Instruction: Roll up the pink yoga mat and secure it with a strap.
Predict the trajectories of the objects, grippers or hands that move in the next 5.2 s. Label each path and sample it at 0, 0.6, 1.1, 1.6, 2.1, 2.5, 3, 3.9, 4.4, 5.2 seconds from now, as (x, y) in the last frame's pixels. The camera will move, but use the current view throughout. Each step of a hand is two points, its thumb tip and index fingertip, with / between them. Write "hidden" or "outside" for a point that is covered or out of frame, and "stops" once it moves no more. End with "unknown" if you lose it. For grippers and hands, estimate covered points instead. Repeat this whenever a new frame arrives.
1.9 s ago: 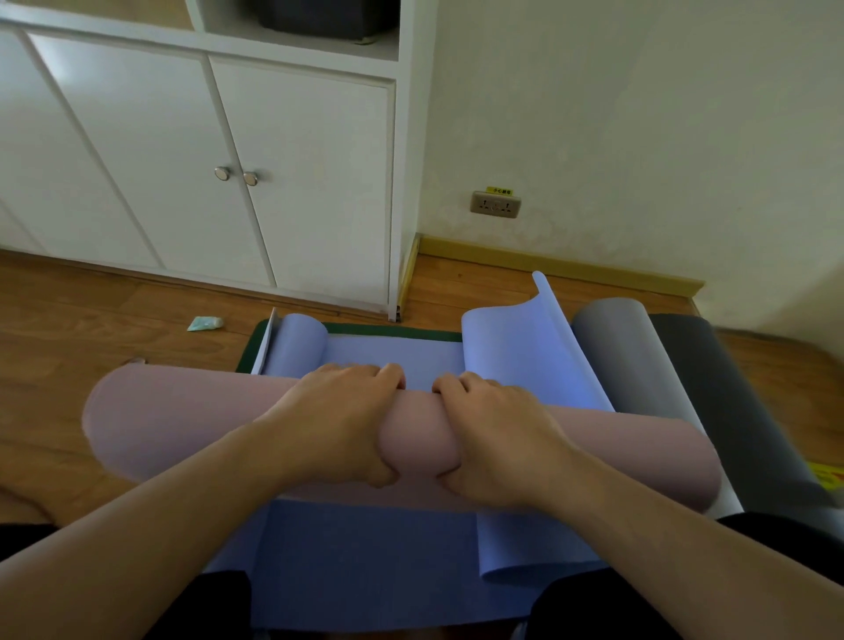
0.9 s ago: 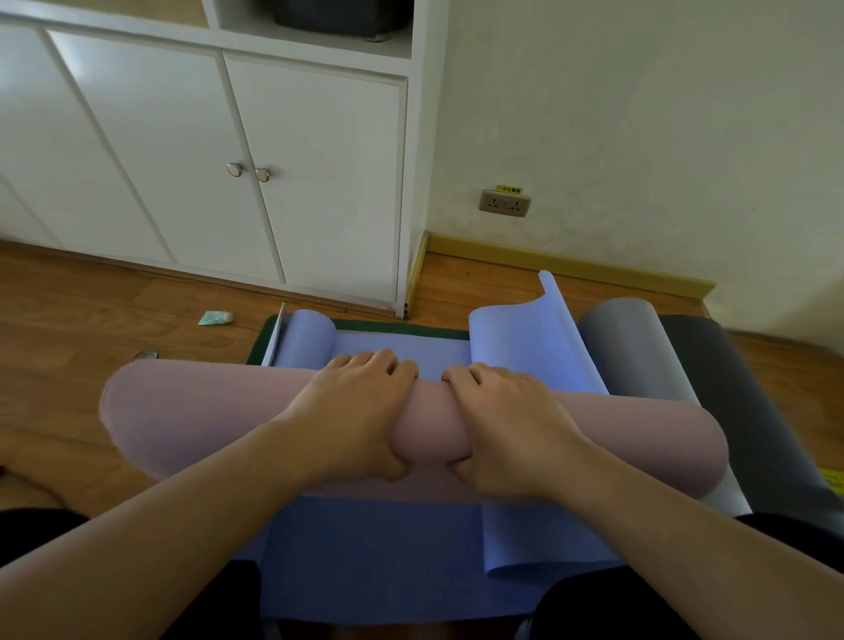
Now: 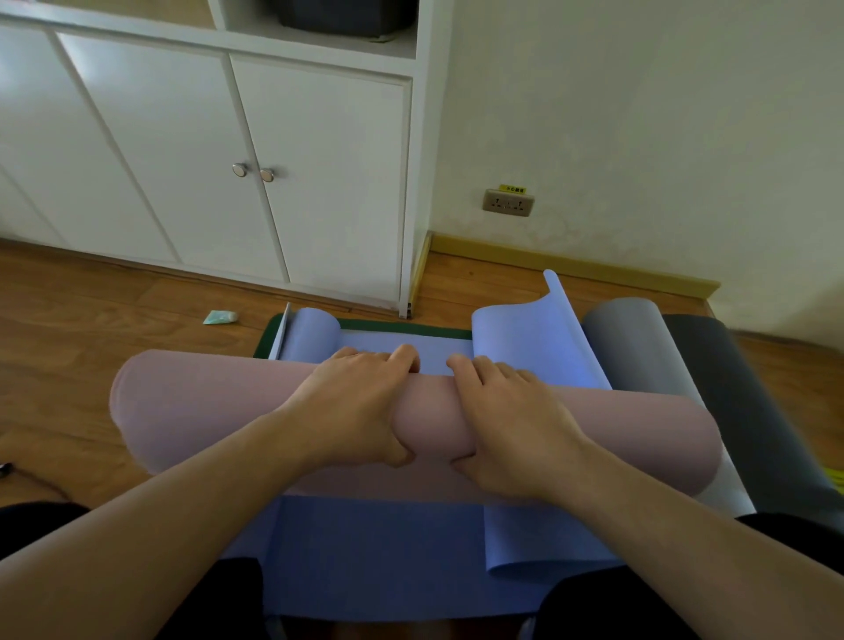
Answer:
left hand: (421, 445)/(422, 368) (425, 452)/(424, 371) (420, 463)/(423, 385) (423, 464)/(425, 384) (421, 461)/(425, 380) (424, 455)/(428, 365) (425, 456)/(428, 358) (432, 451)/(428, 340) (427, 435)/(423, 352) (422, 449)/(426, 349)
right hand: (448, 455)/(445, 365) (447, 448)/(451, 379) (449, 464)/(451, 390) (452, 470)/(450, 390) (453, 471)/(450, 384) (444, 470)/(445, 378) (442, 459)/(441, 366) (450, 436)/(448, 359) (446, 438)/(446, 353) (444, 454)/(442, 357)

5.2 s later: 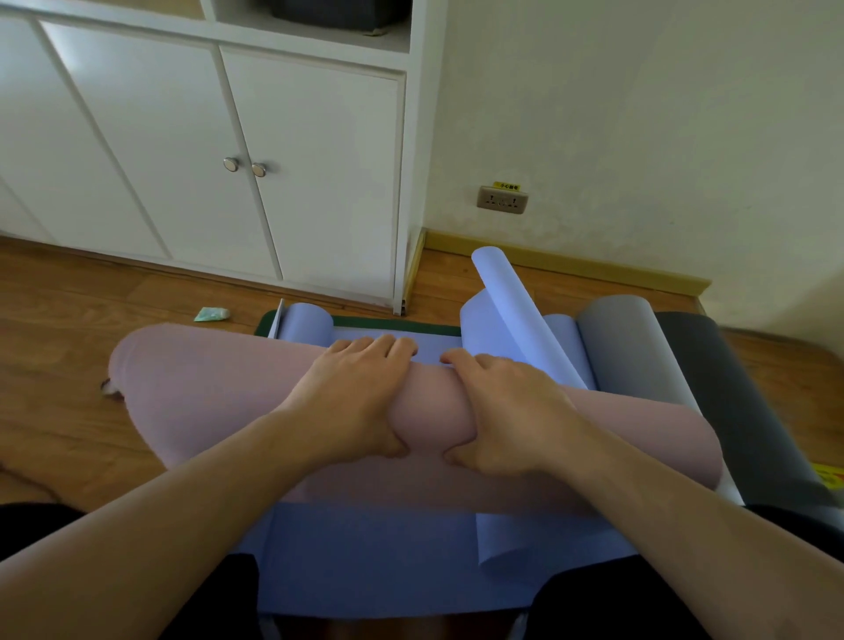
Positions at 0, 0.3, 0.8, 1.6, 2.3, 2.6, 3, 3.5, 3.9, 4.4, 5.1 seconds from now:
pink yoga mat: (422, 425) (421, 427) (413, 428) (418, 435) (413, 432) (405, 436) (398, 434) (404, 426) (410, 440) stops
left hand: (416, 446)/(420, 346) (418, 451)/(417, 357) (418, 449)/(417, 354) (399, 467)/(415, 351) (404, 457)/(424, 347) (406, 465)/(419, 360) (407, 457)/(421, 347) (409, 453)/(422, 357) (409, 474)/(428, 353) (409, 474)/(426, 361) (410, 482)/(428, 355)
right hand: (437, 451)/(436, 354) (443, 449)/(441, 369) (442, 455)/(438, 365) (440, 463)/(436, 377) (437, 469)/(429, 366) (436, 456)/(427, 367) (437, 470)/(423, 356) (443, 461)/(431, 355) (441, 459)/(434, 371) stops

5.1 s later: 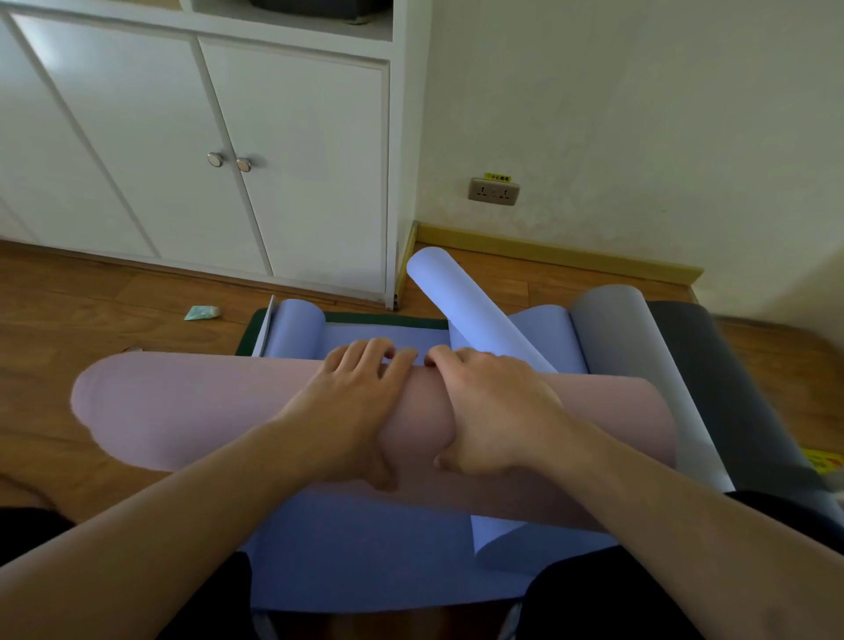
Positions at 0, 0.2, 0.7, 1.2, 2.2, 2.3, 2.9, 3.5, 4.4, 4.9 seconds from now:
pink yoga mat: (398, 429) (399, 422) (396, 431) (394, 421) (429, 210) (415, 192) (466, 107) (366, 373) (388, 415) (388, 406)
left hand: (398, 476)/(414, 349) (400, 451)/(417, 360) (402, 465)/(417, 340) (401, 460)/(411, 344) (391, 281)/(324, 194) (374, 267)/(302, 182) (375, 201)/(257, 30) (397, 408)/(397, 331) (391, 456)/(413, 371) (387, 465)/(409, 351)
right hand: (430, 452)/(426, 367) (423, 448)/(421, 355) (433, 446)/(425, 360) (442, 430)/(432, 351) (447, 325)/(457, 269) (461, 326)/(461, 272) (516, 242)/(532, 262) (447, 355)/(441, 329) (449, 463)/(446, 389) (446, 451)/(443, 371)

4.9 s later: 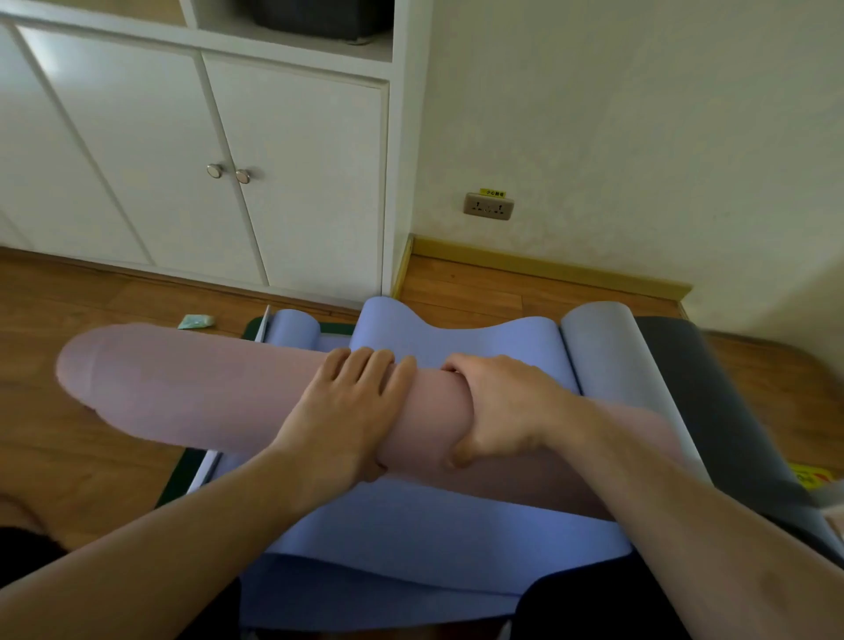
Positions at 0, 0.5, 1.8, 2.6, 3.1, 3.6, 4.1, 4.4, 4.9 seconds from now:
pink yoga mat: (382, 420) (387, 415) (387, 404) (387, 397) (401, 375) (369, 257) (487, 327) (515, 367) (495, 381)
left hand: (380, 479)/(404, 365) (392, 477)/(403, 360) (376, 477)/(399, 363) (383, 472)/(414, 360) (385, 430)/(378, 328) (386, 225)/(325, 202) (518, 394)/(472, 284) (523, 389)/(519, 261) (540, 389)/(507, 259)
right hand: (440, 465)/(437, 385) (429, 455)/(426, 370) (429, 449)/(428, 357) (426, 451)/(428, 357) (425, 437)/(442, 351) (395, 424)/(444, 322) (481, 355)/(543, 247) (504, 410)/(548, 298) (506, 434)/(520, 314)

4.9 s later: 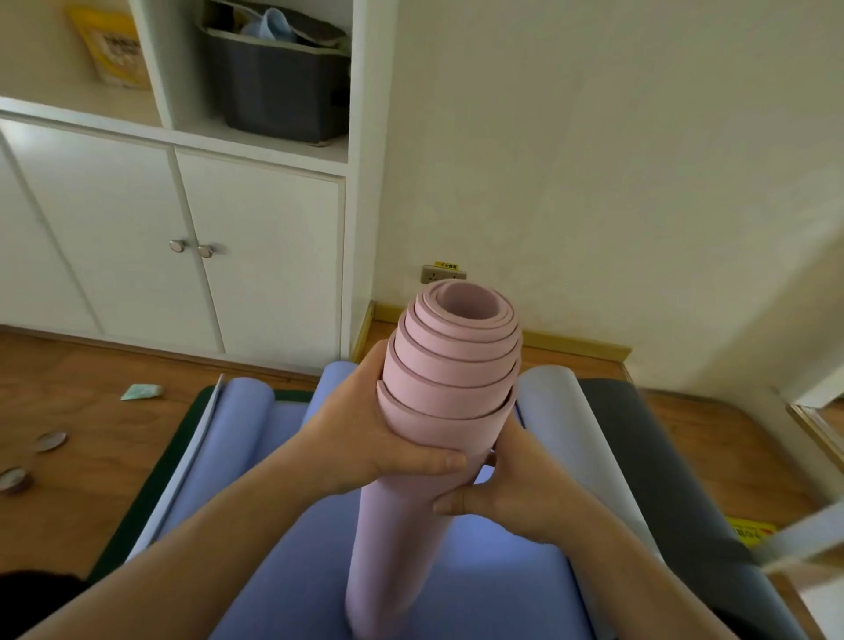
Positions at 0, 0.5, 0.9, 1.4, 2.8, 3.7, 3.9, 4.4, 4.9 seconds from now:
pink yoga mat: (425, 455) (414, 481) (407, 486) (385, 515) (375, 515) (441, 499) (554, 438) (682, 594) outside
left hand: (460, 463)/(432, 342) (469, 466)/(434, 345) (462, 475)/(421, 344) (459, 476)/(414, 356) (400, 428)/(369, 421) (463, 450)/(434, 383) (641, 520)/(568, 334) outside/(751, 548) outside
right hand: (437, 507)/(450, 390) (373, 305)/(400, 324) (384, 211)/(392, 246) (349, 332)/(373, 368) (370, 350)/(392, 384) (459, 429)/(440, 349) (564, 393)/(575, 327) (728, 564)/(738, 544) outside

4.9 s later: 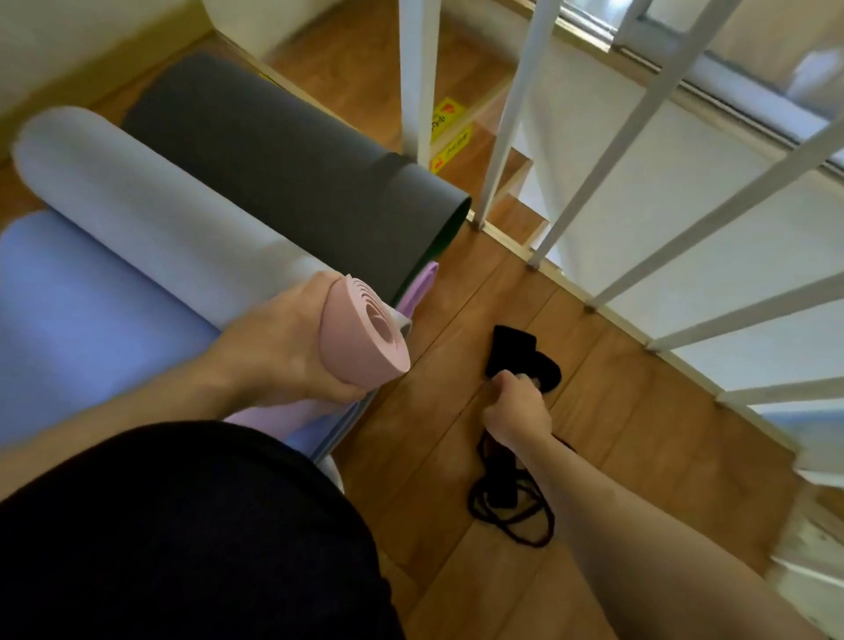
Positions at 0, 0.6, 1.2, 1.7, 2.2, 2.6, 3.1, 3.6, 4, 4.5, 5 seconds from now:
pink yoga mat: (330, 359) (330, 362) (311, 359) outside hidden hidden hidden hidden hidden hidden hidden
black elastic loop strap: hidden (542, 460) (507, 463) (359, 279) hidden hidden hidden hidden hidden outside outside
left hand: (370, 400)/(365, 291) (365, 405)/(356, 291) (340, 407)/(325, 279) outside unknown
right hand: (496, 408)/(493, 386) (519, 445)/(504, 458) (523, 448)/(512, 453) (346, 253)/(291, 231) unknown

